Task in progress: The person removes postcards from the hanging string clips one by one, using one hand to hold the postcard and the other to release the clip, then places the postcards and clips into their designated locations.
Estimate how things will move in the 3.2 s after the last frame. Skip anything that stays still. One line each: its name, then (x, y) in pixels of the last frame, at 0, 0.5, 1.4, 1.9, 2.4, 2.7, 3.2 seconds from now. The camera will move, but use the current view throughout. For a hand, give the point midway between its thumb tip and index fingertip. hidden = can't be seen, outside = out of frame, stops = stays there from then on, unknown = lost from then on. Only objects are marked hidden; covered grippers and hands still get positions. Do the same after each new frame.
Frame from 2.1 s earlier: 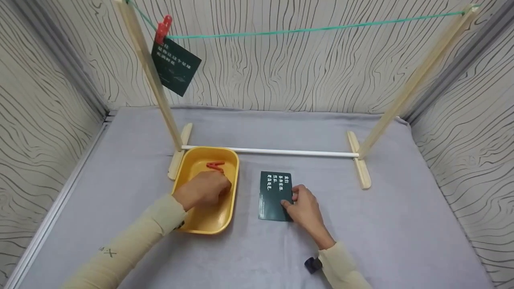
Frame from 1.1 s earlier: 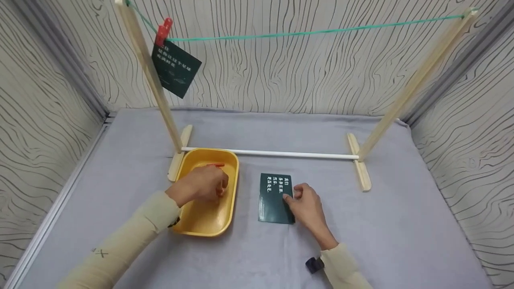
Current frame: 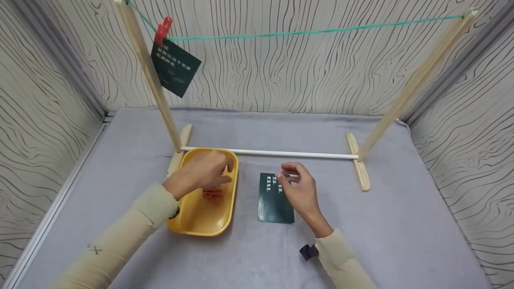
left hand: (237, 183) (242, 172) (232, 139) (221, 119) (211, 104) (200, 92) (189, 72)
right hand: (285, 177) (277, 169) (258, 155) (247, 147) (239, 141) (236, 138) (226, 131)

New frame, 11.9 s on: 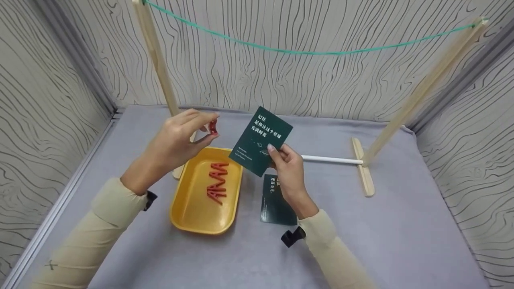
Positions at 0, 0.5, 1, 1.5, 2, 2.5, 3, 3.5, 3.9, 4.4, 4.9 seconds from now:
dark green postcard with white text: (261, 141) (267, 154) (274, 165) (280, 172) (282, 179) (281, 188) (282, 192) (281, 196) (279, 196) stops
red plastic clip: (213, 126) (207, 138) (207, 158) (210, 178) (214, 193) (218, 206) (219, 209) stops
left hand: (225, 135) (221, 145) (225, 168) (229, 189) (228, 205) (230, 215) stops
right hand: (274, 152) (280, 163) (287, 174) (295, 180) (296, 186) (294, 193) (295, 195) (295, 198) (292, 196) (291, 199) (294, 201)

